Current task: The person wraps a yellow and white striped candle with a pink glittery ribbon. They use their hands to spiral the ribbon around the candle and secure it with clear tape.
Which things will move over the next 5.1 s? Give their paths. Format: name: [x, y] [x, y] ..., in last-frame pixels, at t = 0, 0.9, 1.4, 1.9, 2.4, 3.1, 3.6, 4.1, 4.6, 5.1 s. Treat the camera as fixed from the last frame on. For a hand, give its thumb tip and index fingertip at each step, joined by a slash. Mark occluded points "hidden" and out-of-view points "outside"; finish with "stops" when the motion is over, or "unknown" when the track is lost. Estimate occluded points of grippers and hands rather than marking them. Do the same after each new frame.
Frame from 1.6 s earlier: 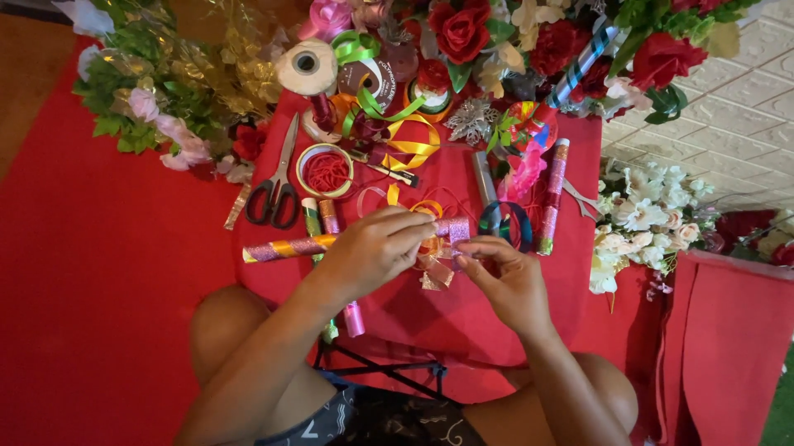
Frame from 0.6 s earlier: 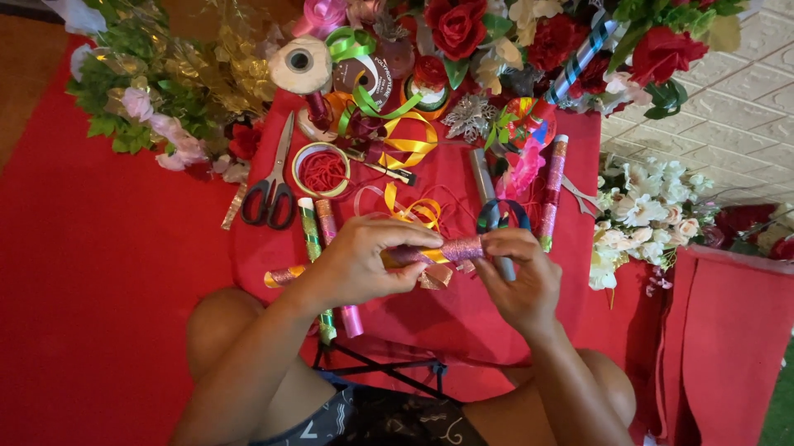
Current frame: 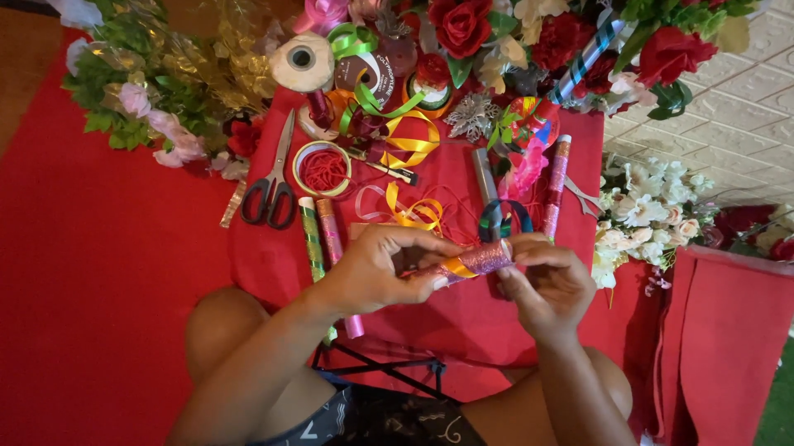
pink glitter and yellow striped candle: [416, 279] [429, 314] [431, 322] [434, 337] [439, 350] [440, 292] [409, 302] [406, 305] [404, 305] [395, 296]
left hand: [445, 288]/[457, 253] [448, 293]/[468, 265] [448, 299]/[471, 276] [451, 313]/[481, 295] [451, 324]/[491, 322] [453, 266]/[454, 251] [454, 254]/[453, 237] [456, 256]/[457, 243] [454, 259]/[456, 247] [442, 247]/[443, 236]
right hand: [497, 269]/[520, 262] [498, 275]/[525, 260] [502, 278]/[531, 264] [514, 304]/[491, 245] [510, 325]/[494, 262] [479, 260]/[487, 234] [459, 255]/[468, 234] [456, 258]/[466, 239] [456, 261]/[465, 241] [470, 260]/[473, 224]

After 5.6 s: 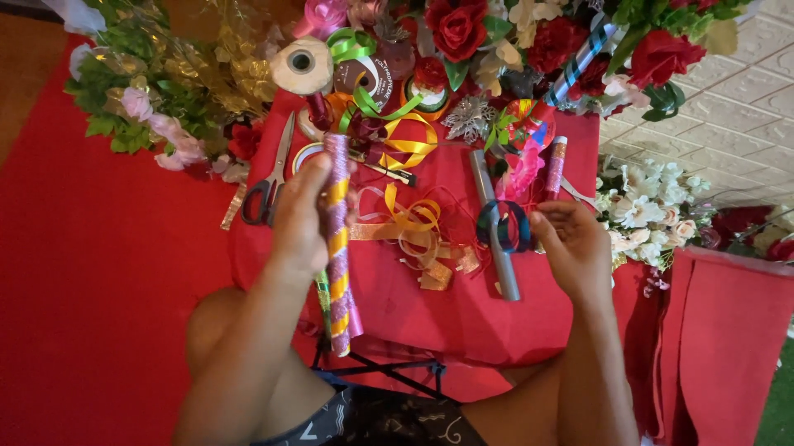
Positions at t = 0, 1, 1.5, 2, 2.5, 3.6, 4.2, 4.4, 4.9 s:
pink glitter and yellow striped candle: [337, 243] [312, 227] [308, 212] [339, 212] [333, 210] [389, 284] [382, 283] [370, 274] [358, 268]
roll of clear tape: [316, 167] [316, 167] [316, 167] [387, 178] [395, 165] [492, 242] [479, 267] [457, 323] [414, 326]
left hand: [325, 161]/[337, 163] [277, 140]/[297, 142] [258, 124]/[285, 125] [292, 120]/[315, 125] [286, 123]/[310, 128] [408, 216]/[416, 222] [405, 228]/[416, 228] [390, 211]/[404, 213] [376, 202]/[389, 201]
right hand: [535, 218]/[543, 207] [568, 215]/[573, 204] [454, 246]/[445, 236] [398, 163]/[400, 155] [413, 173]/[421, 152] [510, 253]/[526, 220] [496, 257]/[495, 241] [473, 305]/[462, 290] [501, 297]/[494, 294]

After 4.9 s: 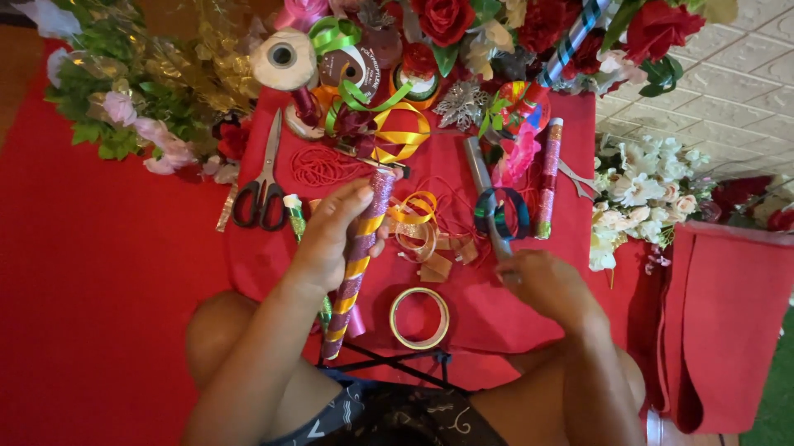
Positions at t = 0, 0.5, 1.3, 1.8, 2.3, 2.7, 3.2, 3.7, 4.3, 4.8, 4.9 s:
pink glitter and yellow striped candle: [357, 263] [359, 262] [378, 280] [392, 290] [392, 288] [394, 289] [394, 290] [396, 293] [399, 300] [404, 312] [405, 314]
left hand: [372, 193]/[386, 192] [373, 195]/[388, 193] [406, 221]/[417, 218] [422, 233]/[425, 223] [428, 236]/[426, 217] [432, 241]/[429, 220] [437, 243]/[433, 223] [447, 249]/[444, 231] [443, 253]/[446, 244] [445, 261]/[453, 264] [444, 261]/[454, 266]
right hand: [505, 283]/[498, 280] [507, 275]/[503, 269] [483, 274]/[489, 260] [459, 257]/[468, 232] [453, 247]/[454, 238] [449, 247]/[455, 234] [446, 244]/[455, 236] [451, 242]/[469, 231] [451, 252]/[475, 215] [461, 264]/[491, 223] [461, 265]/[491, 224]

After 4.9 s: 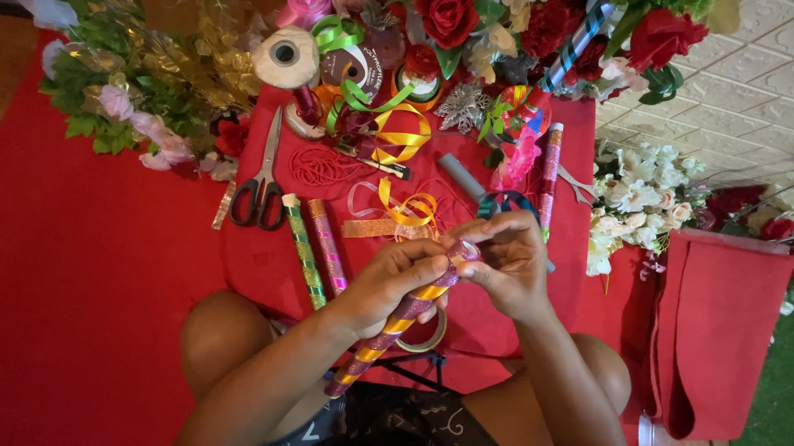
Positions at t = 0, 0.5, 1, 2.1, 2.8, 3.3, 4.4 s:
pink glitter and yellow striped candle: [403, 317] [397, 314] [396, 319] [399, 300] [417, 334] [449, 321] [427, 345]
left hand: [444, 265]/[454, 270] [437, 260]/[449, 266] [439, 261]/[446, 271] [451, 282]/[457, 265] outside [404, 317]/[404, 293] [417, 316]/[441, 302]
right hand: [461, 269]/[492, 228] [496, 271]/[484, 220] [462, 268]/[498, 223] [527, 264]/[485, 203] [443, 371]/[421, 349] [455, 322]/[443, 304] [434, 341]/[420, 325]

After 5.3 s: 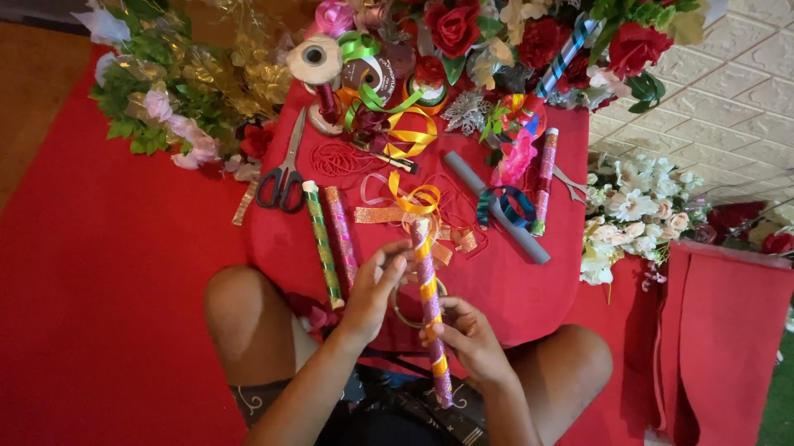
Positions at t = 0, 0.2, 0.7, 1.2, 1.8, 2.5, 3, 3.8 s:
left hand: [404, 261]/[413, 244] [399, 252]/[402, 227] [399, 252]/[401, 246] [396, 253]/[402, 244] [382, 246]/[399, 245] [402, 261]/[408, 245] [420, 283]/[423, 269] [429, 288]/[435, 276]
right hand: [433, 325]/[431, 305] [425, 334]/[425, 312] [420, 342]/[420, 320] [421, 336]/[428, 313] [421, 334]/[429, 312] [425, 335]/[423, 314] [431, 328]/[424, 306] [433, 325]/[426, 308]

